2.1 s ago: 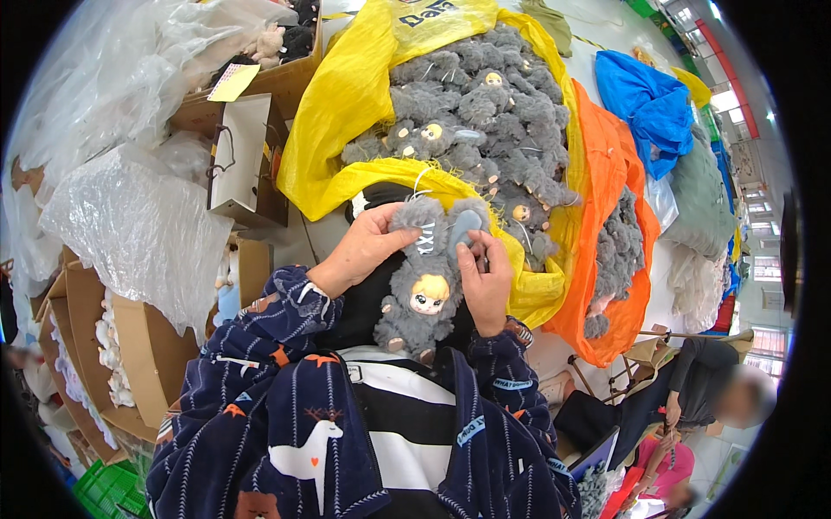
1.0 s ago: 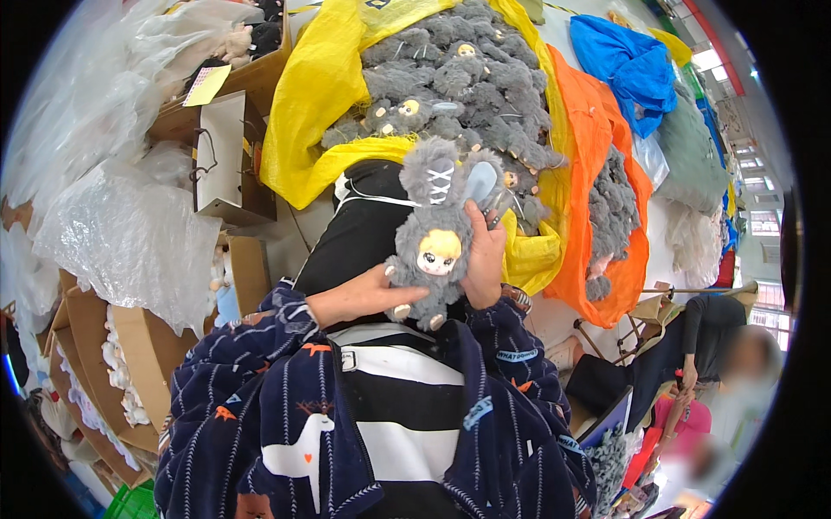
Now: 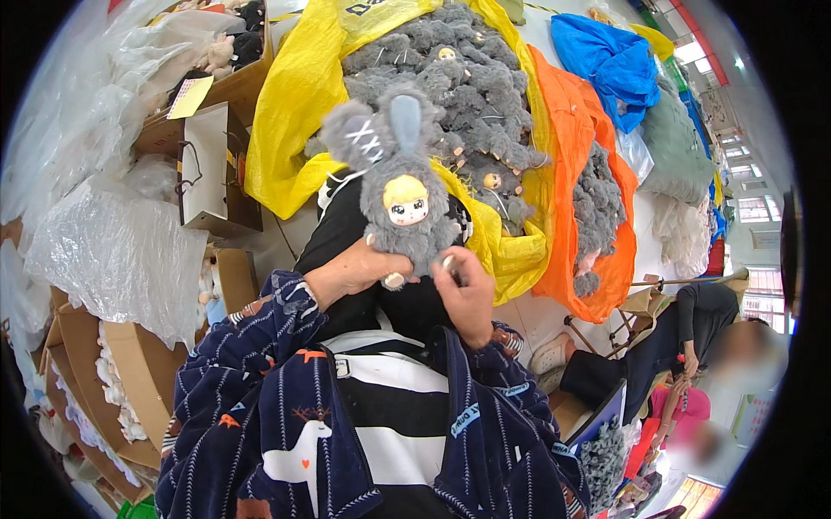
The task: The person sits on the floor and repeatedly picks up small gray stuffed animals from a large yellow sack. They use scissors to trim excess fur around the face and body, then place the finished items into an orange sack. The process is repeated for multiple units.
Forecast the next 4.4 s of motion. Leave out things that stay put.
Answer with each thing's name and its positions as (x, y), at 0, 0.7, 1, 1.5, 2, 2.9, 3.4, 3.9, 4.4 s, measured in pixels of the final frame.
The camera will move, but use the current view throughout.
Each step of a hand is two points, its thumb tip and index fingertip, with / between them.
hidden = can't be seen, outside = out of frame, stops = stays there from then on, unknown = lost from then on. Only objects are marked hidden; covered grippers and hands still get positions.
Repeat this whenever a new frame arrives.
gray plush bunny doll: (401, 192) (381, 199) (400, 180) (403, 192) (598, 170) hidden hidden hidden hidden
gray plush bunny doll: hidden hidden hidden hidden hidden (492, 184) (424, 220) (411, 257) (408, 220)
small thread snips: (456, 274) (465, 287) (445, 279) (458, 282) (486, 248) (522, 201) (502, 246) (471, 231) (460, 261)
left hand: (413, 268)/(426, 243) (368, 214)/(383, 185) (412, 236)/(402, 190) (400, 203)/(396, 174) (412, 190)/(422, 179) (422, 201)/(437, 200) (420, 267)/(423, 224) (410, 234)/(415, 223) (409, 269)/(413, 250)
right hand: (435, 269)/(444, 256) (435, 281)/(445, 263) (419, 280)/(434, 253) (426, 292)/(439, 269) (578, 235)/(582, 223) (501, 194)/(507, 194) (464, 245)/(469, 231) (450, 226)/(445, 212) (444, 255)/(445, 252)

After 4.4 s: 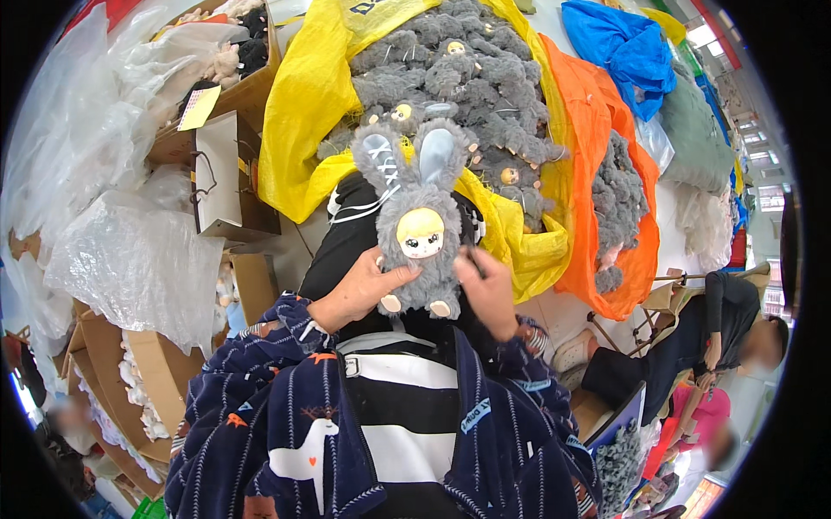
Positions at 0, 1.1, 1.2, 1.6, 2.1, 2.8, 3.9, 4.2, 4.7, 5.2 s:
gray plush bunny doll: (418, 223) (449, 229) (449, 226) (432, 202) (419, 194) (393, 186) (484, 193) hidden hidden hidden
gray plush bunny doll: hidden hidden hidden hidden hidden hidden hidden hidden (529, 209) (541, 189)
small thread snips: (473, 263) (447, 251) (440, 242) (478, 223) (481, 283) hidden hidden hidden hidden (602, 232)
left hand: (419, 274)/(424, 253) (434, 283)/(433, 249) (434, 278)/(429, 244) (428, 255)/(431, 226) (422, 258)/(430, 223) (404, 225)/(402, 184) (409, 218)/(426, 203) (419, 230)/(436, 221) (430, 245)/(443, 242) (439, 252)/(447, 212)
right hand: (456, 258)/(458, 254) (441, 257)/(450, 218) (430, 252)/(443, 214) (455, 229)/(467, 199) (450, 286)/(455, 263) (430, 279)/(428, 274) (546, 248)/(534, 239) (586, 203)/(585, 200) (525, 209)/(531, 208) (580, 203)/(583, 197)

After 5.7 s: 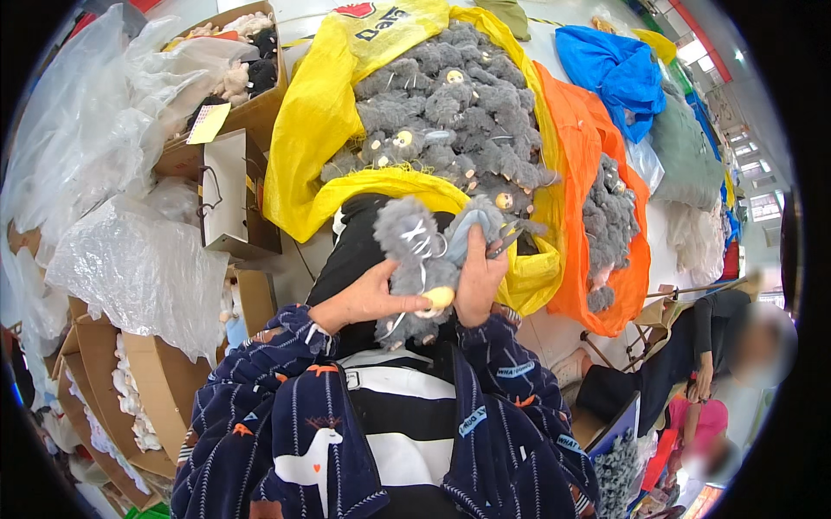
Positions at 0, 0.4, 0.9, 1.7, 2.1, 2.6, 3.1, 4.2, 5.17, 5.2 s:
gray plush bunny doll: (431, 275) (411, 281) (422, 283) (431, 253) (428, 223) (428, 218) (423, 218) stops
small thread snips: (504, 239) (472, 249) (490, 260) (511, 242) (469, 287) (482, 258) (481, 261) stops
left hand: (430, 305)/(426, 269) (404, 236)/(410, 226) (394, 308)/(393, 280) (426, 303)/(431, 278) (427, 274)/(431, 256) (422, 272)/(426, 253) stops
right hand: (480, 227)/(481, 218) (440, 254)/(438, 237) (455, 254)/(463, 237) (482, 246)/(481, 238) (452, 280)/(457, 273) (460, 260)/(455, 258) (461, 262)/(453, 253) (459, 263)/(447, 257) stops

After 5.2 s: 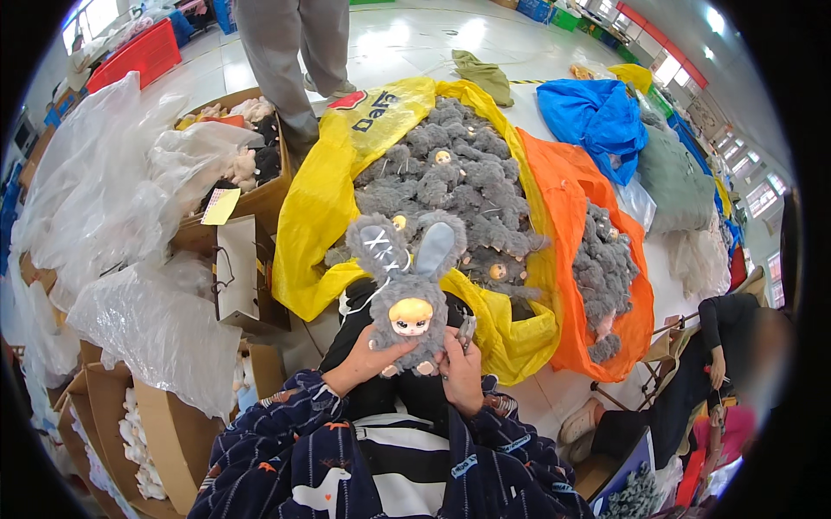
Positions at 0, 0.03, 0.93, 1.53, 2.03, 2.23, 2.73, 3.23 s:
small thread snips: (466, 332) (466, 332) (464, 332) (465, 333) (466, 332) (480, 336) (435, 363) (455, 345)
left hand: (415, 346)/(415, 324) (415, 345)/(415, 324) (412, 345)/(413, 324) (412, 344)/(413, 321) (413, 342)/(413, 319) (410, 330)/(414, 311) (417, 332)/(415, 310) (412, 326)/(416, 308)
right hand: (447, 335)/(438, 330) (447, 335)/(438, 330) (446, 336)/(436, 332) (446, 337)/(436, 330) (448, 333)/(438, 329) (458, 336)/(451, 327) (425, 364)/(436, 348) (447, 345)/(440, 339)

